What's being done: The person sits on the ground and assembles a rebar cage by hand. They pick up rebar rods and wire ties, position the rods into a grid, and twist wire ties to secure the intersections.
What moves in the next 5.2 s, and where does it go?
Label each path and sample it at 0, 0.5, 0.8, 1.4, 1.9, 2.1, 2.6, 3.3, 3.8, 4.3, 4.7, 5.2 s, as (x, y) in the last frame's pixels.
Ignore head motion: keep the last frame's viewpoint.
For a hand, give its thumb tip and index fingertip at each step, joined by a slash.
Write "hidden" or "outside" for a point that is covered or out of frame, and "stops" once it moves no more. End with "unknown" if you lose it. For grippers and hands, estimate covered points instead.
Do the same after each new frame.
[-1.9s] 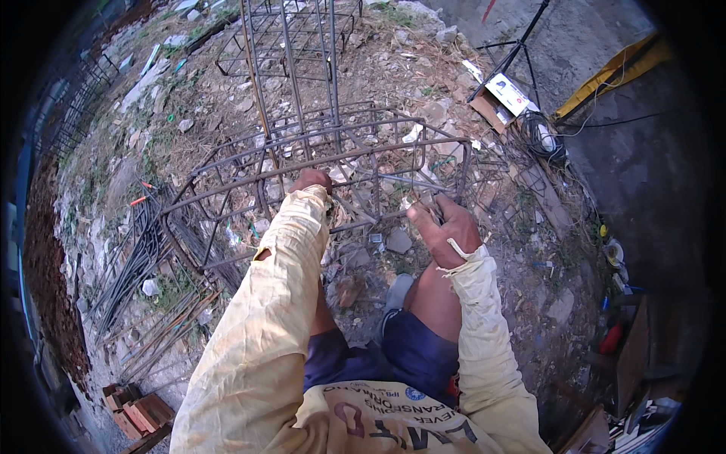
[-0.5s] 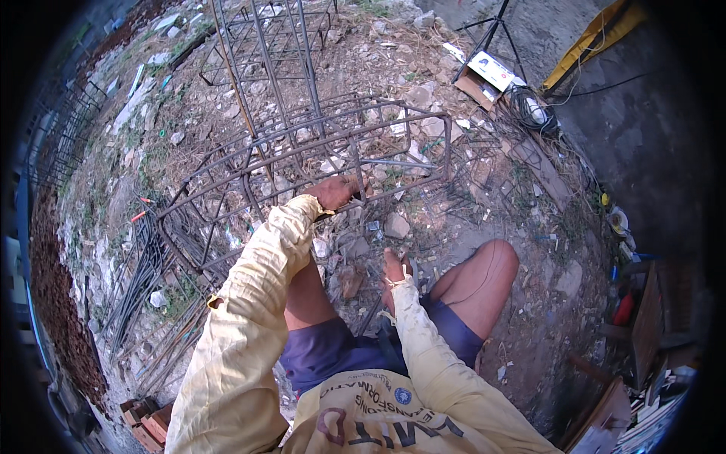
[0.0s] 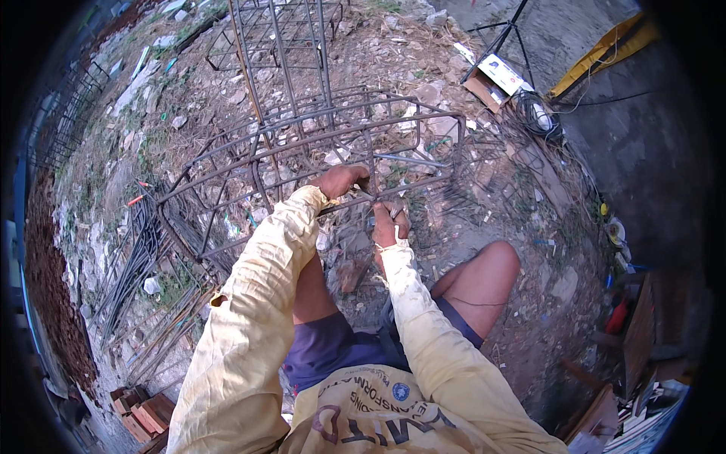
steel tying pliers: (396, 216) (388, 209) (389, 212) (385, 216) (391, 214) (390, 216) (393, 231) (372, 230) (385, 214) (389, 215) (378, 247) (429, 263)
long thin tie wire: (456, 297) (452, 291) (447, 297) (458, 274) (456, 264) (453, 267) (459, 270) (454, 289) hidden hidden hidden hidden
left hand: (357, 184)/(367, 180) (362, 193)/(372, 185) (362, 197)/(365, 190) (359, 197)/(368, 191) (368, 208)/(372, 198) (369, 208)/(368, 200) (368, 208)/(366, 198) (359, 206)/(364, 194) (359, 206)/(366, 192) (361, 196)/(366, 190) (367, 192)/(356, 195) (370, 194)/(359, 199)
right hand: (378, 204)/(379, 207) (378, 206)/(380, 205) (375, 203)/(377, 209) (372, 214)/(380, 209) (375, 209)/(375, 204) (375, 209)/(375, 204) (385, 214)/(384, 210) (363, 229)/(371, 217) (382, 207)/(388, 204) (376, 204)/(373, 207) (395, 207)/(383, 212) (422, 267)/(420, 246)

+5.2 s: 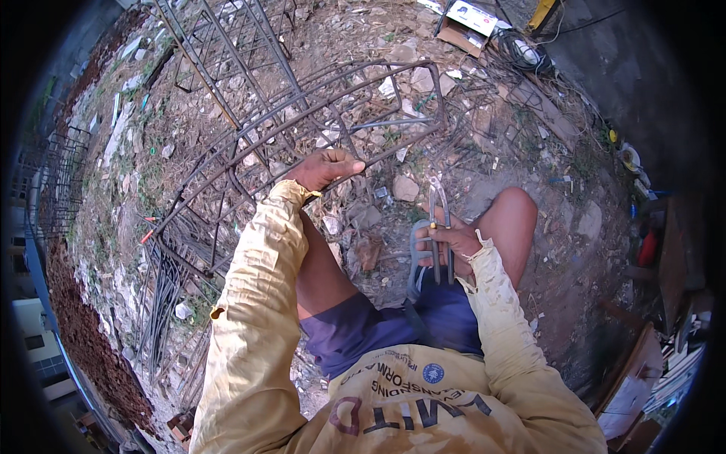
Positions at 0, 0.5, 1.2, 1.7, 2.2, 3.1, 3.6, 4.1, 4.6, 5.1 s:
steel tying pliers: (440, 225) (411, 214) (405, 216) (405, 219) (370, 219) (404, 213) (398, 215) (387, 212) (386, 209) (397, 225)
left hand: (360, 167)/(353, 175) (365, 168)/(353, 175) (364, 166)/(354, 176) (365, 168)/(355, 177) (367, 167)/(358, 177) (360, 160)/(360, 166) (367, 156)/(362, 166) (363, 158)/(359, 171) (354, 156)/(354, 166) (376, 215)/(367, 211)
right hand: (433, 230)/(428, 208) (409, 220)/(399, 196) (397, 234)/(396, 231) (410, 216)/(398, 241) (373, 226)/(356, 239) (406, 238)/(421, 220) (404, 231)/(414, 224) (380, 217)/(384, 216) (376, 222)/(392, 227) (392, 242)/(397, 242)

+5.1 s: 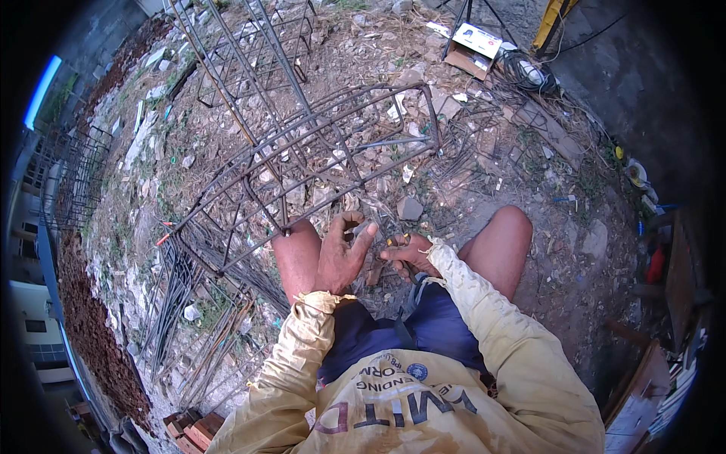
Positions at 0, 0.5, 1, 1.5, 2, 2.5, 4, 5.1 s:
steel tying pliers: (394, 239) (410, 221) (425, 201) (420, 193) (423, 190) (429, 194) (400, 228) (434, 240)
long thin tie wire: (365, 226) (375, 236) (427, 240) hidden hidden hidden (394, 228) (360, 237)
left hand: (371, 227)/(365, 224) (369, 239)/(372, 250) (429, 251)/(434, 247) (392, 255)/(392, 255) (394, 250)/(394, 249) (393, 259)/(393, 260) (401, 218)/(386, 236) (346, 216)/(362, 223)
right hand: (388, 254)/(393, 255) (419, 237)/(425, 203) (439, 209)/(433, 182) (446, 199)/(433, 182) (450, 195)/(436, 179) (434, 200)/(439, 181) (400, 242)/(398, 249) (435, 248)/(426, 233)

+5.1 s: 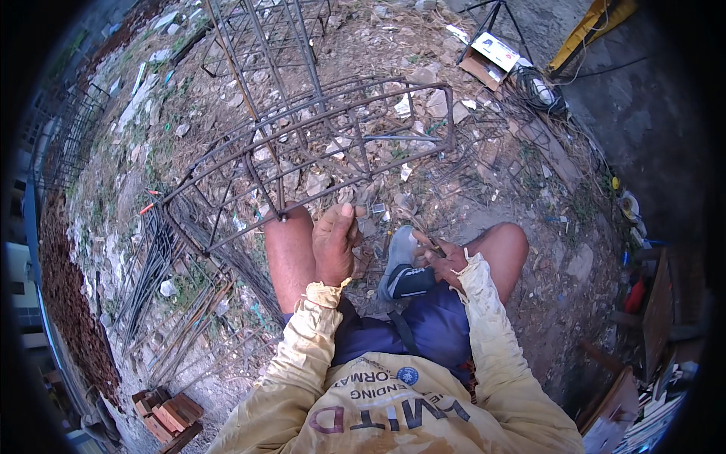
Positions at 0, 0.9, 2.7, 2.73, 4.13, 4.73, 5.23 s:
steel tying pliers: (429, 244) (413, 236) (347, 203) (347, 203) (343, 205) (342, 199) (339, 196)
long thin tie wire: (358, 233) (385, 215) (329, 184) (330, 184) hidden (327, 182) (326, 186)
left hand: (347, 209)/(362, 218) (380, 219)/(389, 222) (316, 184)/(301, 183) (315, 184)/(301, 183) (295, 171)/(303, 172) (310, 182)/(306, 180) (324, 201)/(317, 186)
right hand: (429, 252)/(422, 235) (397, 233)/(403, 233) (354, 177)/(349, 181) (353, 177)/(349, 180) (342, 180)/(340, 180) (340, 177)/(339, 176) (337, 181)/(333, 178)

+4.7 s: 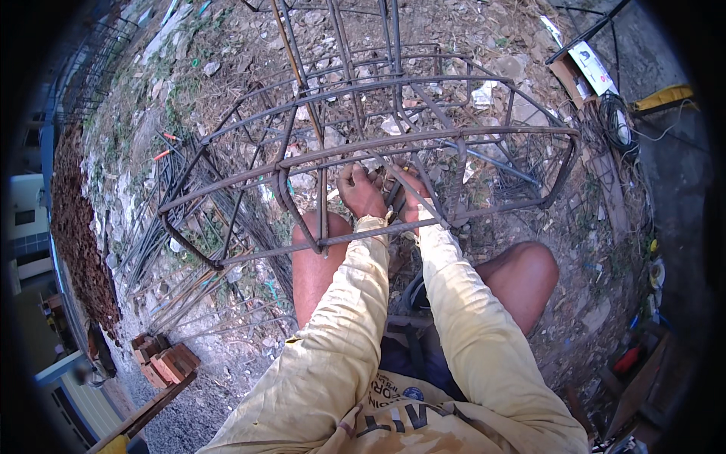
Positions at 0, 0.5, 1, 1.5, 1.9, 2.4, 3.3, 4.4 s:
steel tying pliers: (394, 195) (390, 190) (393, 192) (394, 176) (393, 177) hidden hidden hidden
left hand: (361, 171)/(356, 165) (372, 196)/(366, 174) (368, 172)/(364, 161) (368, 172)/(369, 163) (369, 169)/(369, 160) (380, 173)/(386, 163) (387, 170)/(398, 166) (338, 142)/(373, 149)
right hand: (397, 169)/(396, 166) (392, 172)/(387, 166) (391, 171)/(387, 164) (377, 175)/(375, 166) (379, 169)/(375, 165) (389, 167)/(381, 162) (404, 172)/(398, 166) (402, 170)/(396, 163)

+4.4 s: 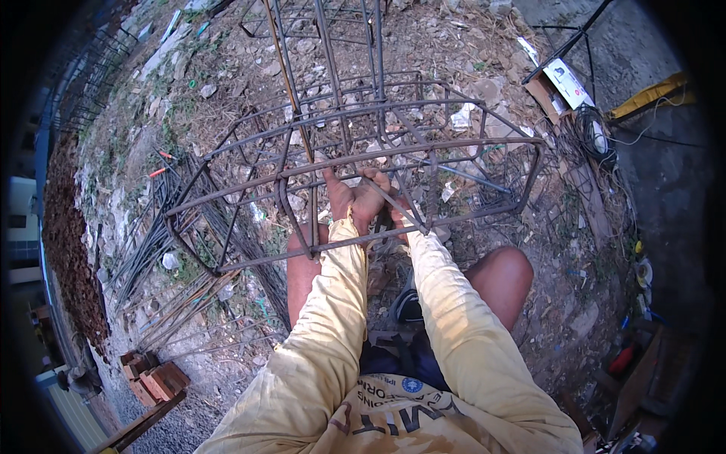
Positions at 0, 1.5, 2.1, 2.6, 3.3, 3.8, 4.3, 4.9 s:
steel tying pliers: hidden (386, 214) (382, 216) (387, 216) (384, 234) (390, 238) (409, 216) (388, 202)
left hand: (325, 165)/(357, 171) (349, 176)/(356, 182) (352, 186)/(362, 193) (359, 185)/(365, 189) (364, 182)/(371, 191) (365, 184)/(375, 189) (363, 183)/(363, 191) (362, 189)/(355, 196)
right hand: (384, 190)/(379, 184) (386, 197)/(381, 188) (379, 193)/(376, 187) (384, 197)/(378, 193) (392, 221)/(386, 219) (402, 220)/(394, 222) (411, 229)/(420, 216) (392, 234)/(395, 225)

